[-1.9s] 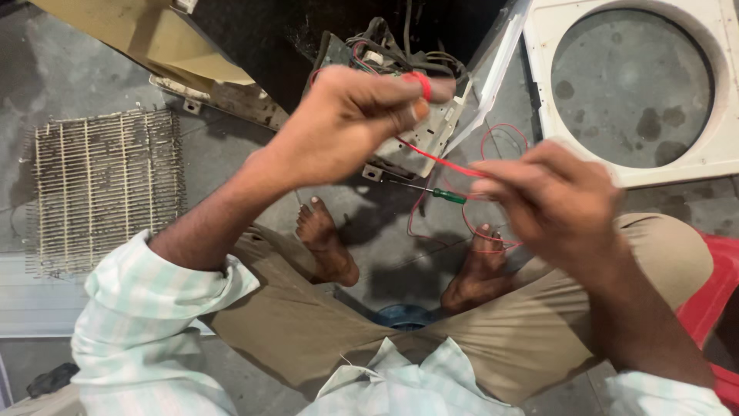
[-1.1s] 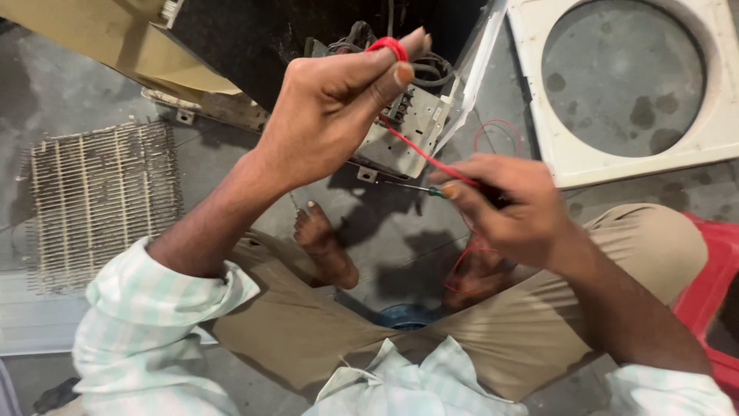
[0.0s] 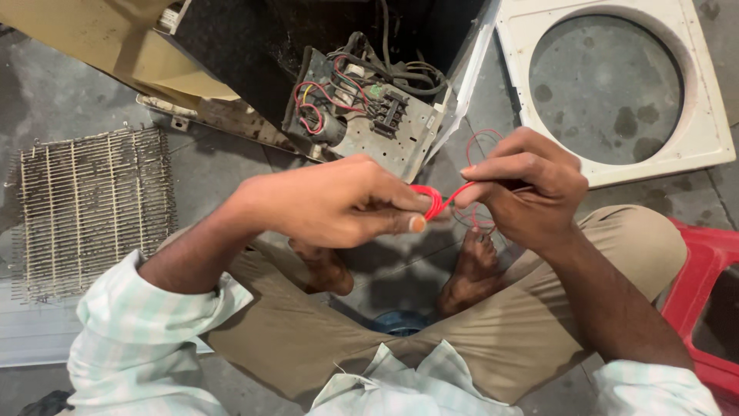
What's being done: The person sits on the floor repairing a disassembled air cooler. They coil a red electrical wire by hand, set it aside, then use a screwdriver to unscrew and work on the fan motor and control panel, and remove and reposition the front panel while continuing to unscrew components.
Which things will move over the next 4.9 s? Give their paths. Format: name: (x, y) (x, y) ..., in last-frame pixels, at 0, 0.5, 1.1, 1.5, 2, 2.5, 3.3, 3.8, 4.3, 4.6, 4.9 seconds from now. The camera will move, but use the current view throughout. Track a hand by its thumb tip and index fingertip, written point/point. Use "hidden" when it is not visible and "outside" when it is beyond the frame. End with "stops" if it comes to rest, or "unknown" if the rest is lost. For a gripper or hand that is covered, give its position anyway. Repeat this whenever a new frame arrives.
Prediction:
red electrical wire: (427, 202) (398, 99) (428, 160) (401, 149) (429, 180) (418, 178) (404, 117) (412, 230) (376, 145) (355, 110) (417, 245)
left hand: (427, 230)/(450, 214) (403, 122)/(425, 91) (416, 168)/(448, 163) (395, 182)/(396, 173) (421, 182)/(435, 200) (407, 200)/(406, 199) (404, 150)/(415, 132) (387, 244)/(400, 258) (373, 174)/(357, 173) (363, 149)/(358, 147) (383, 269)/(363, 271)
right hand: (465, 182)/(475, 169) (412, 214)/(403, 196) (394, 205)/(390, 201) (448, 176)/(445, 167) (408, 200)/(396, 200) (468, 158)/(457, 155) (416, 222)/(394, 194) (431, 219)/(426, 210) (459, 177)/(444, 186) (473, 173)/(456, 189) (466, 161)/(451, 170)

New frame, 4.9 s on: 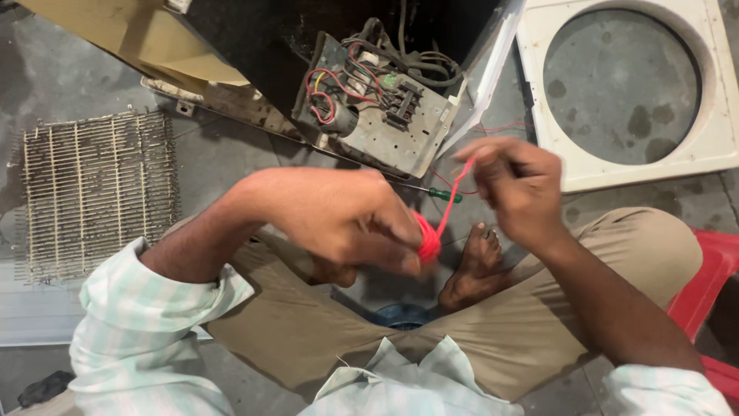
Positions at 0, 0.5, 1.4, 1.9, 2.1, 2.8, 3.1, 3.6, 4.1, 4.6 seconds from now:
red electrical wire: (426, 240) (397, 89) (401, 92) (439, 206) (443, 166) (442, 227) (424, 131) (439, 198) (423, 139) (415, 116)
left hand: (392, 264)/(370, 265) (412, 92)/(420, 94) (396, 78)/(422, 63) (440, 220)/(456, 224) (424, 150)/(462, 148) (430, 238)/(429, 245) (429, 157)/(425, 154) (432, 217)/(437, 221) (427, 132)/(449, 138) (408, 101)/(434, 125)
right hand: (480, 157)/(463, 165) (429, 187)/(415, 183) (413, 209)/(398, 190) (473, 170)/(458, 169) (412, 199)/(398, 204) (468, 169)/(454, 176) (409, 211)/(391, 211) (463, 181)/(460, 167) (416, 203)/(416, 205) (437, 204)/(419, 169)

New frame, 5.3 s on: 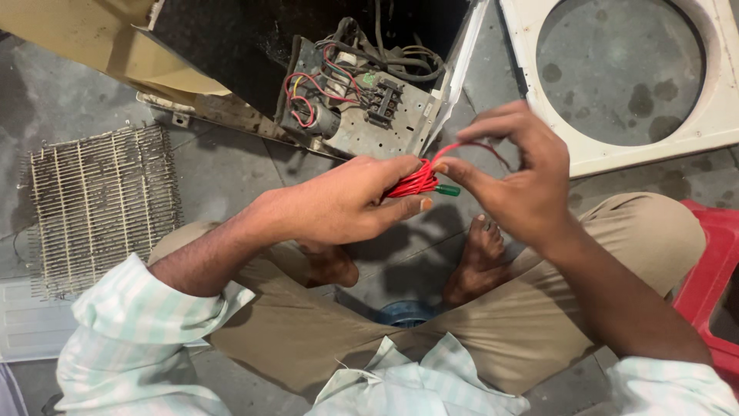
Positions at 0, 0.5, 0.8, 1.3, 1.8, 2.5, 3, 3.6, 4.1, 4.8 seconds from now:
red electrical wire: (416, 179) (405, 137) (414, 155) (397, 169) (356, 101) (430, 152) (428, 135) (451, 137) stops
left hand: (421, 209)/(413, 194) (424, 150)/(414, 169) (432, 177)/(440, 180) (364, 252)/(407, 197) (326, 39)/(343, 93) (406, 106)/(417, 140) (401, 108)/(426, 114) (436, 120)/(456, 126) (442, 123)/(464, 137) (435, 103)/(469, 128)
right hand: (445, 167)/(469, 138) (471, 171)/(537, 134) (444, 168)/(440, 141) (484, 129)/(464, 125) (478, 206)/(460, 195) (509, 127)/(484, 129) (483, 140)/(466, 127) (443, 166)/(444, 136) (472, 151)/(475, 99) (462, 162)/(490, 62)

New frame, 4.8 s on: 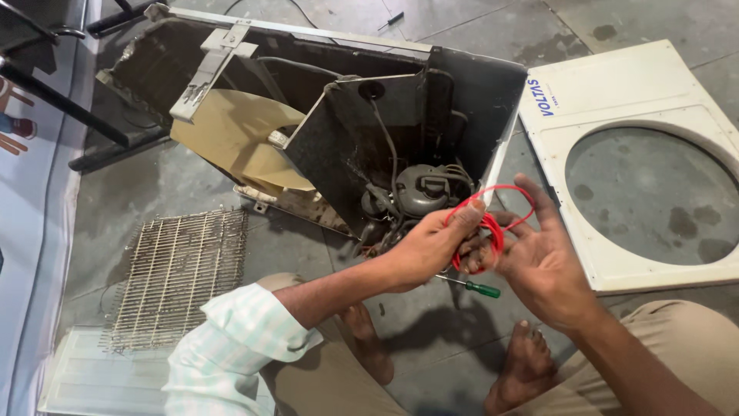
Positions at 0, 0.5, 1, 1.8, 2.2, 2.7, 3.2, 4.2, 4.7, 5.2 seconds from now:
red electrical wire: (485, 237) (474, 227) (480, 223) (482, 223) (479, 215) (478, 216) (458, 217) (476, 247) (499, 250) (483, 255)
left hand: (472, 207)/(502, 229) (462, 199)/(476, 225) (474, 209)/(483, 234) (491, 221)/(504, 210) (476, 214)/(490, 226) (474, 205)/(489, 209) (464, 183)/(448, 228) (480, 217)/(476, 250) (502, 238)/(512, 253) (501, 278)/(497, 266)
right hand: (497, 256)/(517, 180) (493, 252)/(536, 196) (485, 260)/(493, 228) (479, 263)/(486, 243) (479, 262)/(491, 224) (511, 241)/(505, 227) (653, 176)/(635, 197) (494, 258)/(497, 242) (512, 235)/(515, 223) (497, 268)/(503, 249)

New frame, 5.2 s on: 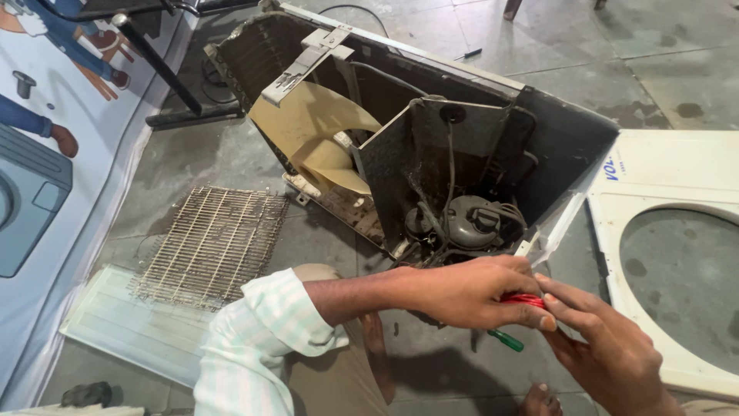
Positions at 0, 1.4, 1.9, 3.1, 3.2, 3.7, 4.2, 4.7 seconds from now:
red electrical wire: (525, 303) (558, 297) (551, 278) (556, 303) (554, 305) (547, 304) (526, 268) (559, 310)
left hand: (543, 331)/(538, 318) (527, 301)/(561, 280) (523, 282)/(545, 258) (545, 308)/(563, 278) (541, 311)/(565, 286) (545, 303)/(552, 286) (532, 255)/(529, 242) (544, 317)/(564, 298)
right hand: (536, 320)/(549, 302) (576, 320)/(597, 303) (574, 307)/(593, 274) (619, 293)/(593, 296) (649, 285)/(595, 292) (594, 283)/(580, 267) (546, 312)/(544, 277) (624, 265)/(593, 268)

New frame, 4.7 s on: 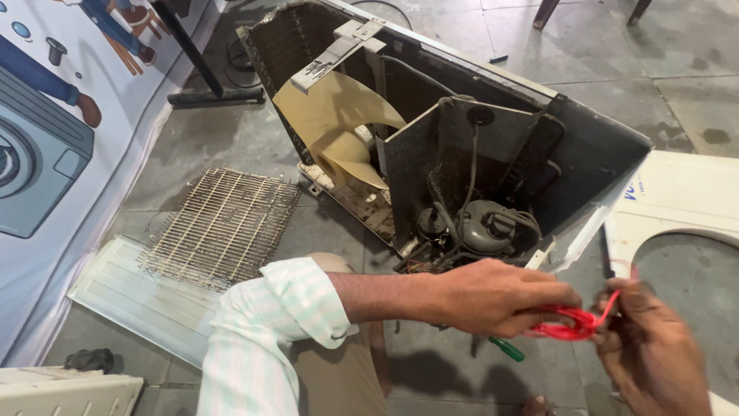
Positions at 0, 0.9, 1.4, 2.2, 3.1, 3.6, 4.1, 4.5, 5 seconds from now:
red electrical wire: (568, 322) (553, 295) (552, 298) (558, 348) (551, 303) (553, 324) (558, 367) (560, 364) (549, 306)
left hand: (554, 327)/(576, 310) (553, 293)/(566, 273) (559, 296)/(556, 276) (543, 353)/(557, 324) (552, 308)/(554, 279) (560, 317)/(563, 292) (551, 384)/(599, 349) (535, 340)/(587, 346) (542, 321)/(564, 287)
right hand: (638, 284)/(605, 284) (574, 316)/(583, 314) (567, 310)/(580, 293) (569, 377)/(583, 348) (569, 319)/(583, 303) (578, 315)/(585, 302) (606, 298)/(553, 306) (606, 298)/(550, 298) (552, 316)/(601, 273)

